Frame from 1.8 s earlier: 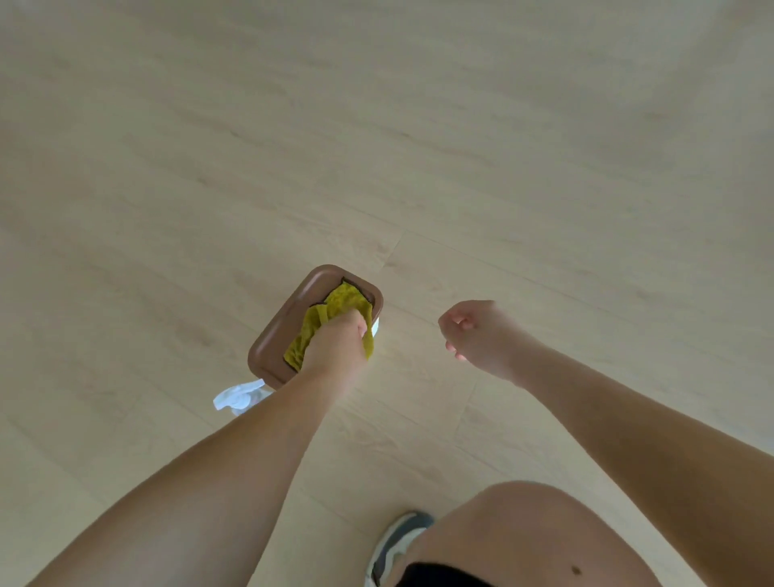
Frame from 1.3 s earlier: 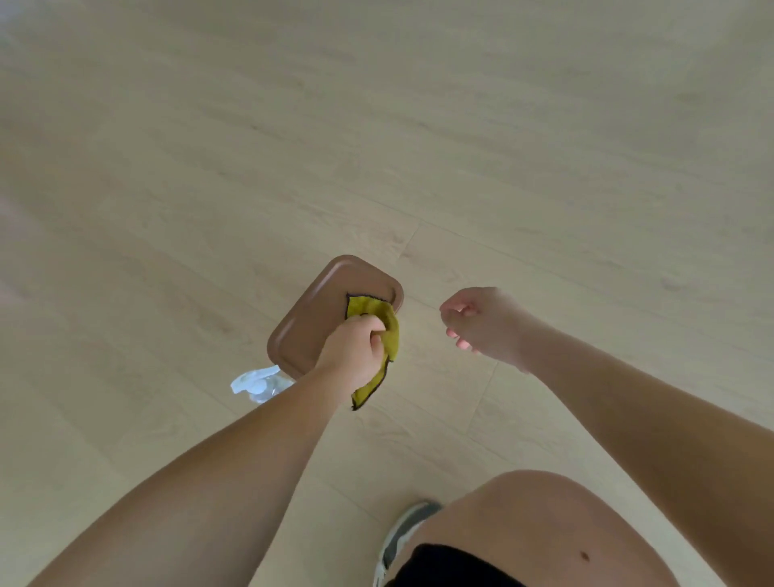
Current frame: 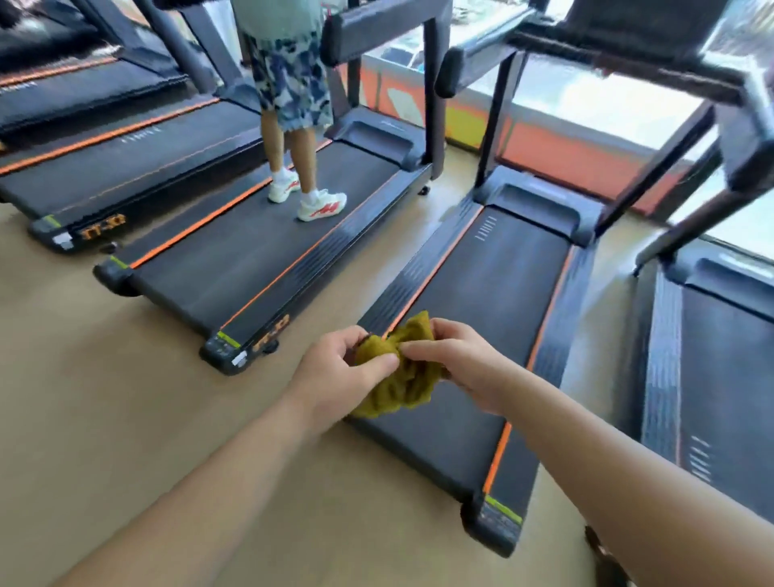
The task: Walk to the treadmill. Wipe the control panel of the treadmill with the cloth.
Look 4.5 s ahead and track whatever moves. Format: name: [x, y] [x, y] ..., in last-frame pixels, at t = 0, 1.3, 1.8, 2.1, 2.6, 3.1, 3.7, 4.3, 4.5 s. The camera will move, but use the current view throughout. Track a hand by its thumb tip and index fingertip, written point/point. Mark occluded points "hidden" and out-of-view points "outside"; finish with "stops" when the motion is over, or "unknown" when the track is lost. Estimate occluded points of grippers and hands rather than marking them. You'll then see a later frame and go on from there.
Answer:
yellow and dark gray cleaning cloth: [397, 369] outside outside outside outside outside outside outside outside
left hand: [397, 361]/[382, 366] outside/[650, 24] outside outside outside outside outside outside outside
right hand: [397, 354]/[404, 349] outside outside outside outside outside stops

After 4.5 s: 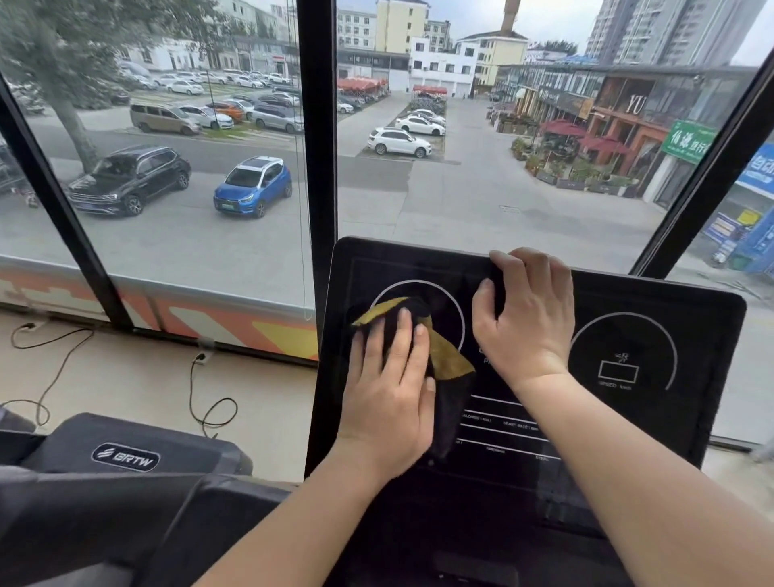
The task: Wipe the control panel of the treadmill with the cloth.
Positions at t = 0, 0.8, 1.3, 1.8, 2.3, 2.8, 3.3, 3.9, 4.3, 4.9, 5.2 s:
yellow and dark gray cleaning cloth: [417, 363] [367, 313] [412, 289] [531, 302] [607, 339] [640, 323] [648, 322] [648, 315] [646, 415] [660, 340] [670, 437]
left hand: [424, 374]/[416, 330] [385, 339]/[373, 280] [427, 315]/[415, 255] [555, 323]/[550, 264] [632, 351]/[639, 307] [647, 359]/[673, 315] [667, 352]/[681, 306] [665, 341]/[686, 291] [671, 426]/[667, 363] [663, 331]/[686, 290] [683, 467]/[710, 412]
right hand: [490, 281]/[501, 256] [493, 279]/[501, 257] [605, 304]/[623, 271] [698, 321]/[692, 285] [696, 316]/[691, 280] [710, 317]/[694, 280] [730, 305]/[703, 276] [735, 322]/[722, 284] [742, 321]/[716, 287] [746, 305]/[714, 288] [734, 313]/[716, 289]

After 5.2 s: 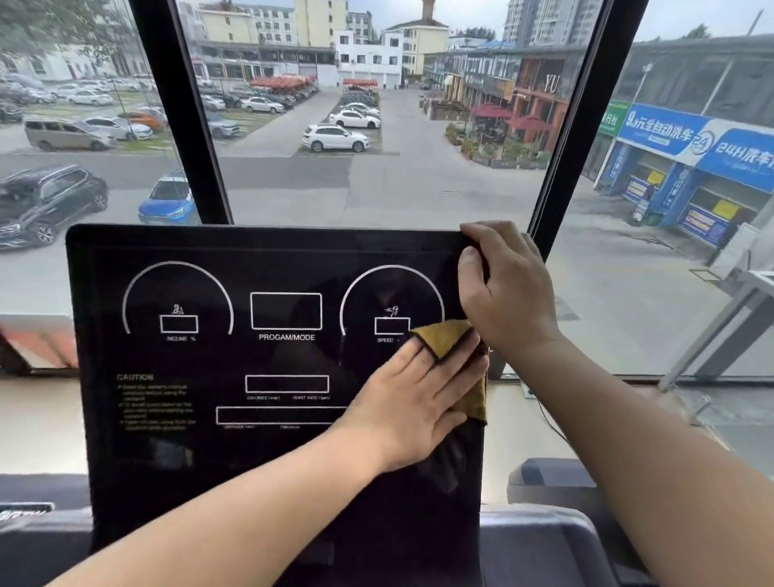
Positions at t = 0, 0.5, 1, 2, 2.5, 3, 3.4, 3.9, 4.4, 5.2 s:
yellow and dark gray cleaning cloth: [450, 381] [427, 387] [429, 362] [443, 426] [392, 386] [310, 358] [289, 379] [328, 285] [201, 266] [166, 409]
left hand: [463, 408]/[480, 350] [449, 409]/[460, 354] [456, 385]/[461, 329] [466, 450]/[477, 394] [406, 400]/[407, 344] [329, 375]/[331, 316] [236, 355]/[265, 345] [127, 352]/[143, 336] [48, 403]/[65, 377] [59, 509]/[85, 481]
right hand: [471, 250]/[466, 230] [469, 253]/[466, 231] [466, 254]/[466, 231] [499, 402]/[488, 381] [476, 416]/[475, 389] [378, 419]/[376, 385] [278, 429]/[298, 370] [262, 294]/[306, 260] [142, 324]/[160, 278] [94, 462]/[104, 396]

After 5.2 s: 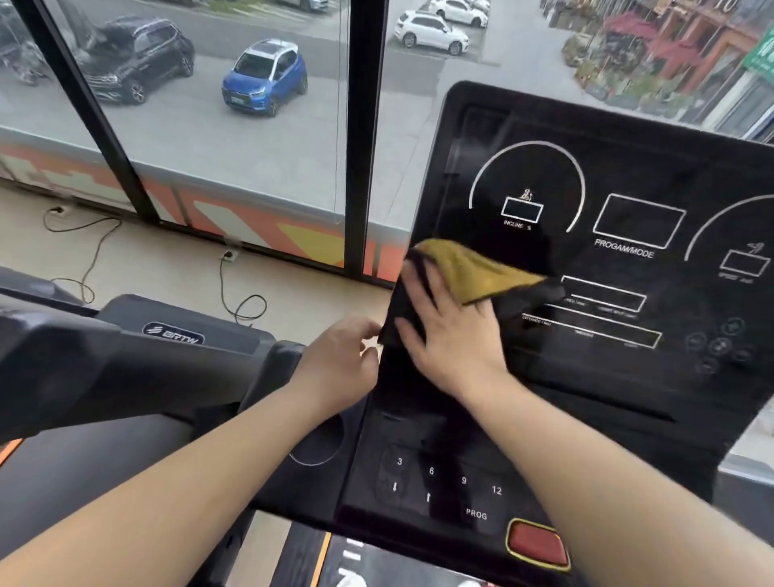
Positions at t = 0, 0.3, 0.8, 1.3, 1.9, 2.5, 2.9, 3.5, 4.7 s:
yellow and dark gray cleaning cloth: [478, 288] [482, 287] [424, 400] [437, 386] [561, 388] [618, 432] [565, 420] [659, 446] [725, 381]
left hand: [369, 347]/[382, 330] [353, 349]/[366, 339] [367, 401]/[386, 388] [478, 412]/[442, 356] [600, 442]/[607, 398] [670, 460]/[651, 424] [551, 390]/[541, 385] [647, 431]/[638, 408] [747, 426]/outside
right hand: [405, 317]/[418, 263] [420, 316]/[421, 261] [382, 421]/[372, 403] [532, 399]/[519, 394] [654, 407]/[640, 396] [729, 459]/[747, 421] [717, 456]/[732, 420] [750, 490]/[736, 419] outside

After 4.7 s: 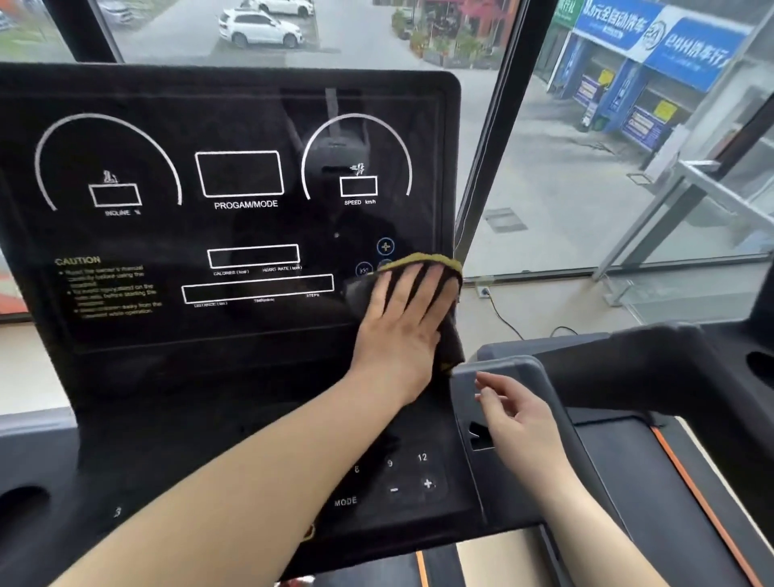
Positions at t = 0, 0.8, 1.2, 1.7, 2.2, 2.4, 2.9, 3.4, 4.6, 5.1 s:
yellow and dark gray cleaning cloth: [409, 297] [431, 457] [426, 474] [417, 475] [299, 505] [196, 515] [146, 505] [122, 437] [433, 476] [404, 514]
left hand: [436, 330]/[447, 276] [452, 495]/[453, 438] [463, 515]/[454, 452] [455, 498]/[452, 439] [291, 512]/[299, 454] [170, 529]/[183, 467] [118, 519]/[124, 455] [183, 425]/[138, 403] [458, 534]/[473, 479] [390, 545]/[428, 520]
right hand: [485, 393]/[473, 377] [487, 432]/[468, 415] [481, 437]/[464, 420] [469, 437]/[452, 421] [346, 455]/[332, 439] [271, 476]/[258, 460] [223, 469]/[214, 447] [299, 435]/[284, 414] [489, 443]/[473, 420] [446, 443]/[435, 417]

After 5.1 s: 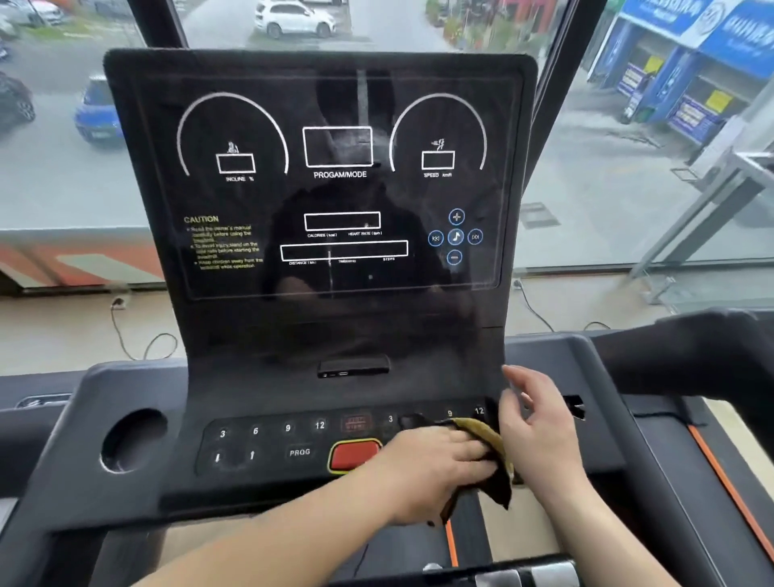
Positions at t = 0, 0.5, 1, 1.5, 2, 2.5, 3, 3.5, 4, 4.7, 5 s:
yellow and dark gray cleaning cloth: [466, 454] [407, 318] [195, 367] [253, 423] [333, 405] [492, 380] [385, 359] [343, 341] [474, 210] [440, 134] [417, 77]
left hand: [455, 478]/[487, 462] [396, 347]/[427, 329] [197, 368]/[197, 329] [268, 459]/[291, 416] [348, 431]/[359, 386] [517, 408]/[525, 376] [376, 364]/[411, 359] [327, 338]/[344, 308] [355, 270]/[371, 242] [299, 235]/[312, 203] [247, 217]/[259, 189]
right hand: [508, 393]/[499, 369] [466, 348]/[453, 327] [319, 360]/[302, 344] [338, 392]/[322, 379] [431, 405]/[420, 390] [532, 386]/[519, 370] [461, 355]/[446, 341] [357, 339]/[345, 329] [461, 220]/[467, 192] [409, 162]/[422, 116] [375, 103]/[404, 52]

